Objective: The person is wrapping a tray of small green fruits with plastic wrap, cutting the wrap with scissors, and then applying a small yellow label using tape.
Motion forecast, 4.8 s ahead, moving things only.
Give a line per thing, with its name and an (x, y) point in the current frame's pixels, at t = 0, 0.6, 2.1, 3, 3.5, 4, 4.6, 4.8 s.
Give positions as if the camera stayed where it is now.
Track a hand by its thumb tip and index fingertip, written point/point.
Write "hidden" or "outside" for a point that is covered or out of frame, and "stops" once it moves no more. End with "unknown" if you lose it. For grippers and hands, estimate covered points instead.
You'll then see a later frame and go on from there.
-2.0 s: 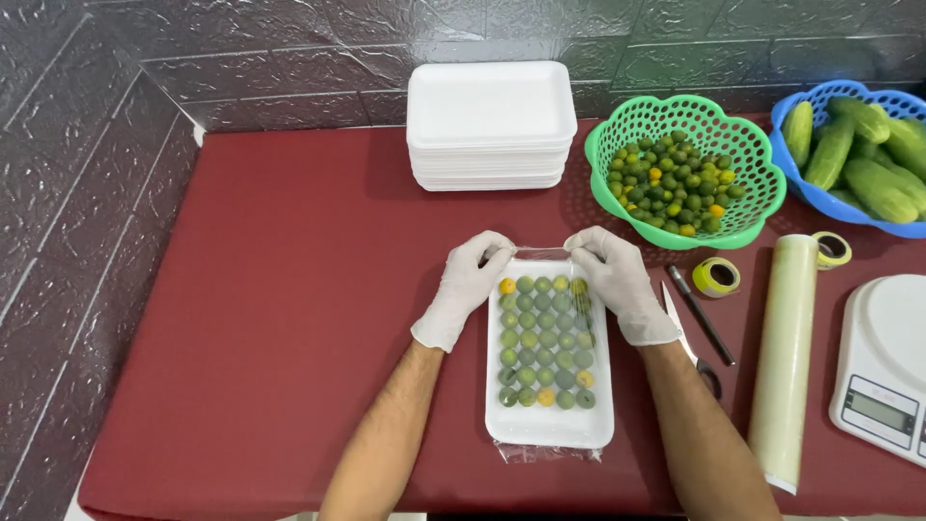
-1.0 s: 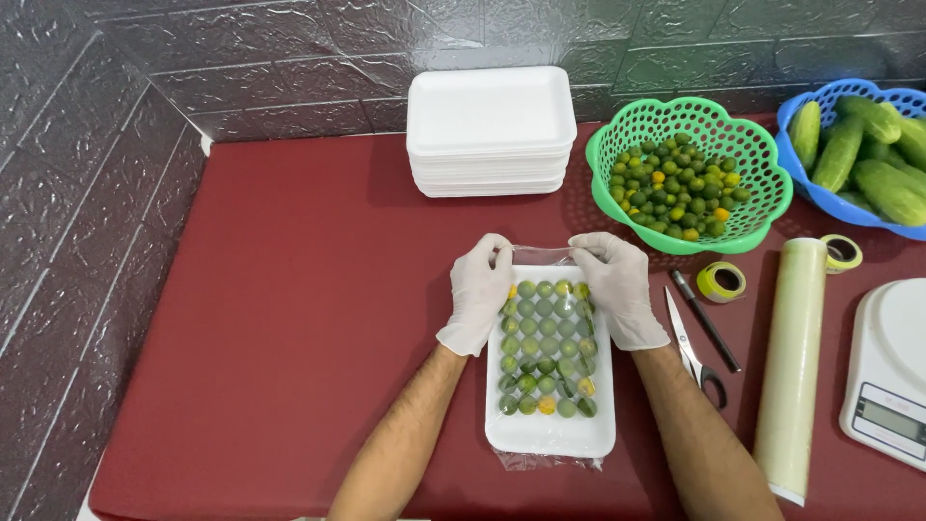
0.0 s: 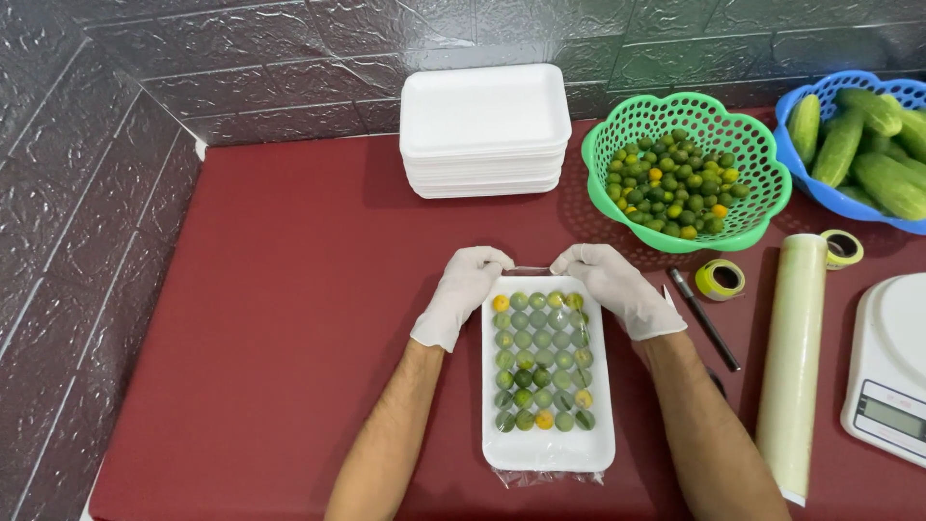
left hand: (498, 266)/(515, 260) (516, 299)/(519, 285) (498, 290)/(505, 288) (503, 287)/(510, 282) (493, 289)/(498, 291) (590, 317)/(605, 308) (595, 363)/(596, 310) (584, 349)/(580, 297)
right hand: (567, 270)/(545, 272) (557, 286)/(547, 272) (553, 292)/(541, 281) (569, 277)/(564, 283) (573, 267)/(562, 258) (608, 242)/(598, 236) stops

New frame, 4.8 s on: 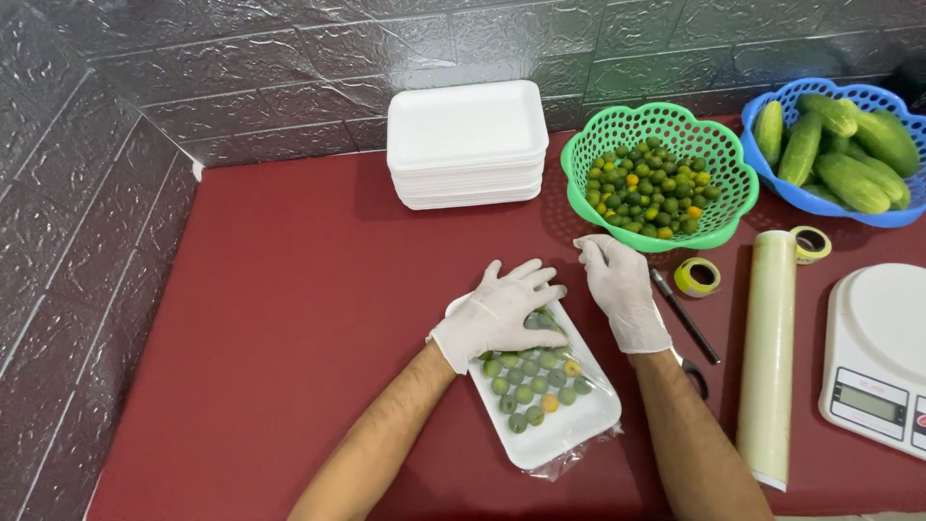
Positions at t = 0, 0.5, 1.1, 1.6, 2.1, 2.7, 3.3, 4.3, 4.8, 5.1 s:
plastic-wrapped white tray of small green fruits: (531, 370) (530, 362) (521, 349) (520, 350) (521, 353) (518, 355) (522, 350) (537, 345) stops
left hand: (566, 345)/(563, 296) (537, 319)/(527, 279) (501, 322)/(483, 283) (485, 338)/(460, 299) (473, 344)/(449, 320) (459, 342)/(446, 340) (464, 358)/(444, 375) (485, 340)/(466, 361) (506, 261)/(508, 260) (506, 254)/(504, 257)
right hand: (587, 243)/(579, 239) (590, 242)/(582, 238) (594, 240)/(585, 236) (596, 240)/(588, 236) (596, 240)/(589, 235) (593, 241)/(587, 234) (595, 247)/(585, 246) (566, 257)/(559, 243) (552, 240)/(537, 239) (543, 246)/(542, 233)

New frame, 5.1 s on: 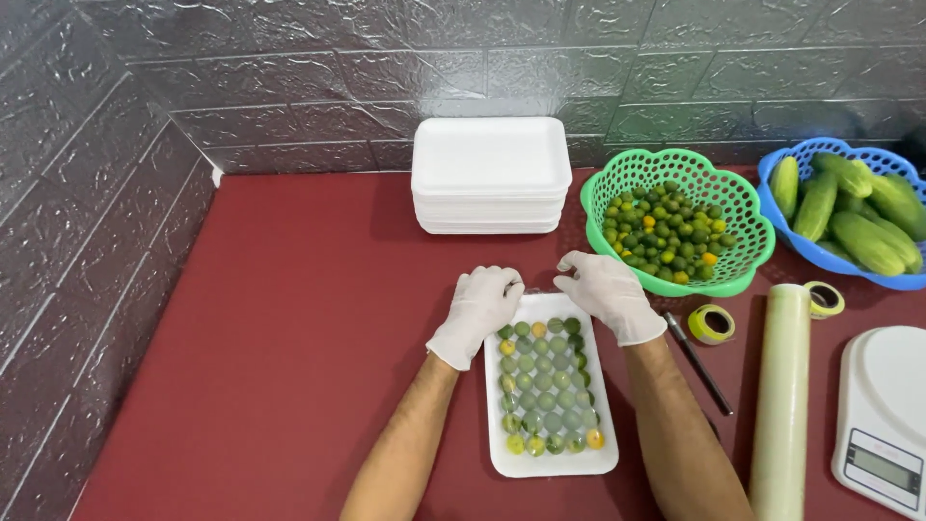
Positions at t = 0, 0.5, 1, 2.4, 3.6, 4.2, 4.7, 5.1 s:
left hand: (521, 287)/(518, 289) (531, 288)/(530, 288) (548, 282)/(549, 282) (538, 279)/(543, 290) (540, 283)/(555, 286) (536, 289)/(538, 295) stops
right hand: (559, 282)/(557, 267) (563, 278)/(553, 260) (566, 277)/(554, 256) (559, 290)/(561, 294) (559, 289)/(567, 289) (557, 293)/(558, 294) (560, 287)/(557, 290) (557, 283)/(545, 283)

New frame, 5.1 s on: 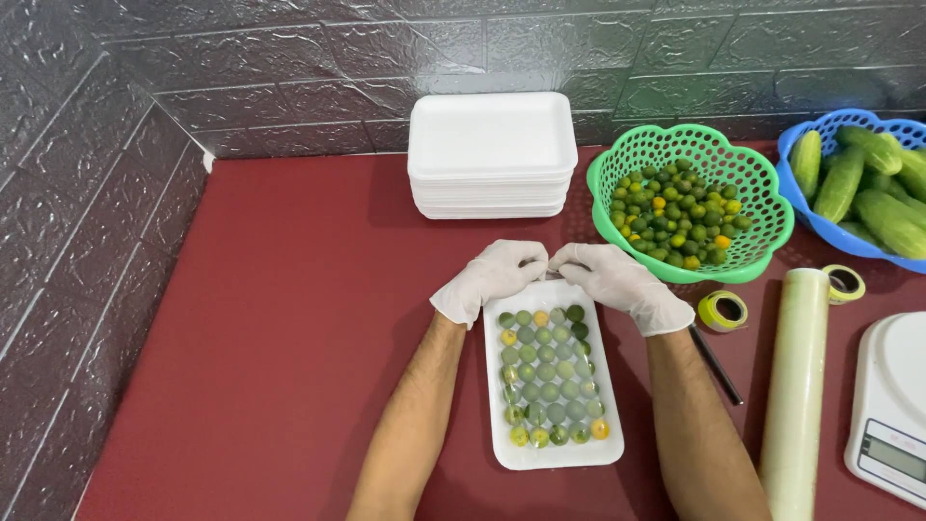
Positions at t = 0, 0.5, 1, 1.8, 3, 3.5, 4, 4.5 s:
left hand: (541, 271)/(543, 278) (541, 267)/(543, 275) (542, 281)/(538, 284) (538, 285)/(540, 282) (512, 284)/(525, 282) (510, 287)/(523, 280) (512, 283)/(523, 282) (508, 288)/(521, 288)
right hand: (562, 271)/(550, 272) (564, 278)/(560, 277) (568, 282)/(563, 281) (569, 286)/(563, 284) (574, 286)/(566, 282) (577, 288)/(567, 282) (571, 293)/(563, 289) (575, 291)/(567, 282)

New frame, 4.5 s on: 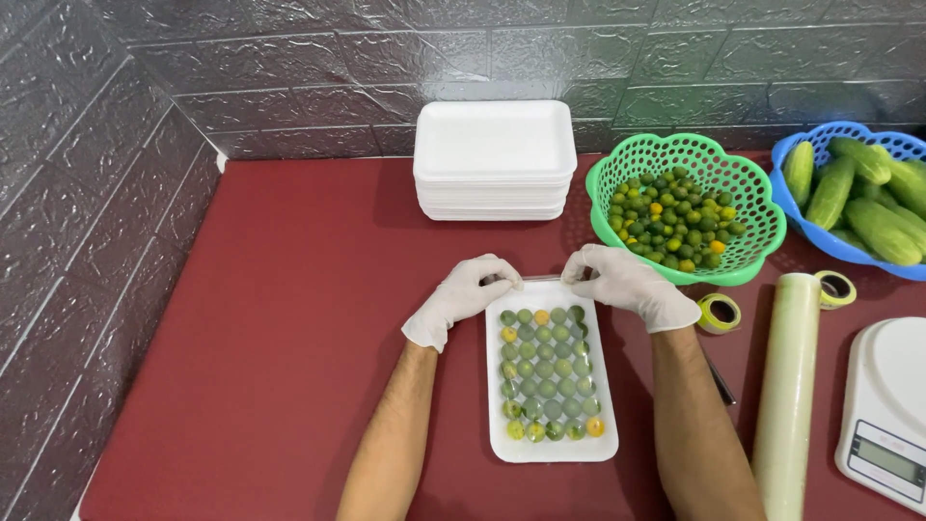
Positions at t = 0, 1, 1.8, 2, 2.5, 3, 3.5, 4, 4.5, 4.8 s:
left hand: (510, 286)/(521, 286) (506, 285)/(517, 282) stops
right hand: (574, 291)/(566, 282) (571, 277)/(566, 271) (572, 271)/(570, 266) (573, 265)/(572, 261) (572, 265)/(574, 259) (572, 262)/(571, 257) (572, 274)/(564, 269) (573, 277)/(559, 280) (575, 268)/(562, 290) (557, 298)/(557, 293)

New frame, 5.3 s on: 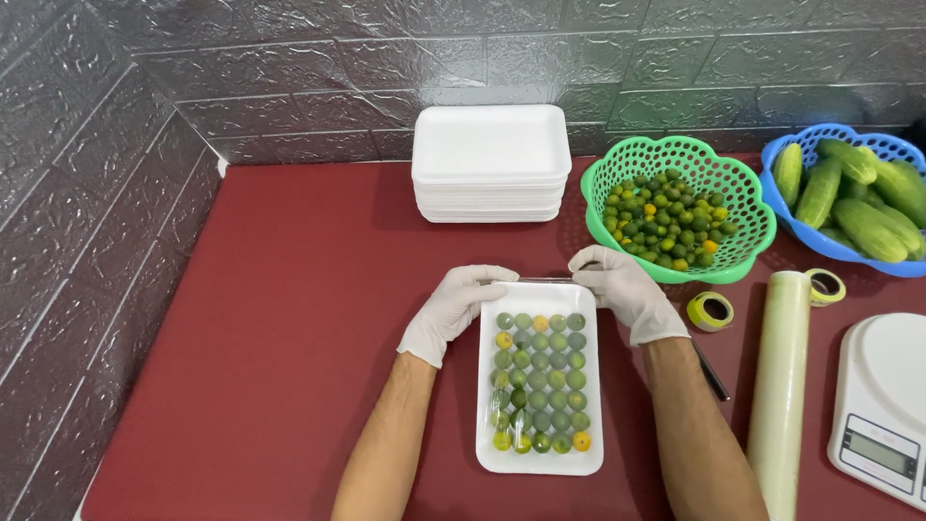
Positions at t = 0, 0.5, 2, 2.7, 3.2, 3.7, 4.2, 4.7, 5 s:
left hand: (507, 289)/(513, 273) (509, 292)/(515, 276) (503, 287)/(509, 283) (498, 285)/(501, 282) (493, 291)/(493, 292) (488, 285)/(493, 287) (488, 285)/(488, 291) (487, 278)/(492, 262) (515, 279)/(529, 263)
right hand: (572, 277)/(570, 268) (572, 290)/(556, 292) (560, 297)/(555, 299) (558, 294)/(552, 294) (561, 295)/(561, 297) (563, 284)/(562, 284) (569, 290)/(564, 291) (580, 288)/(584, 276) (605, 355)/(607, 331)

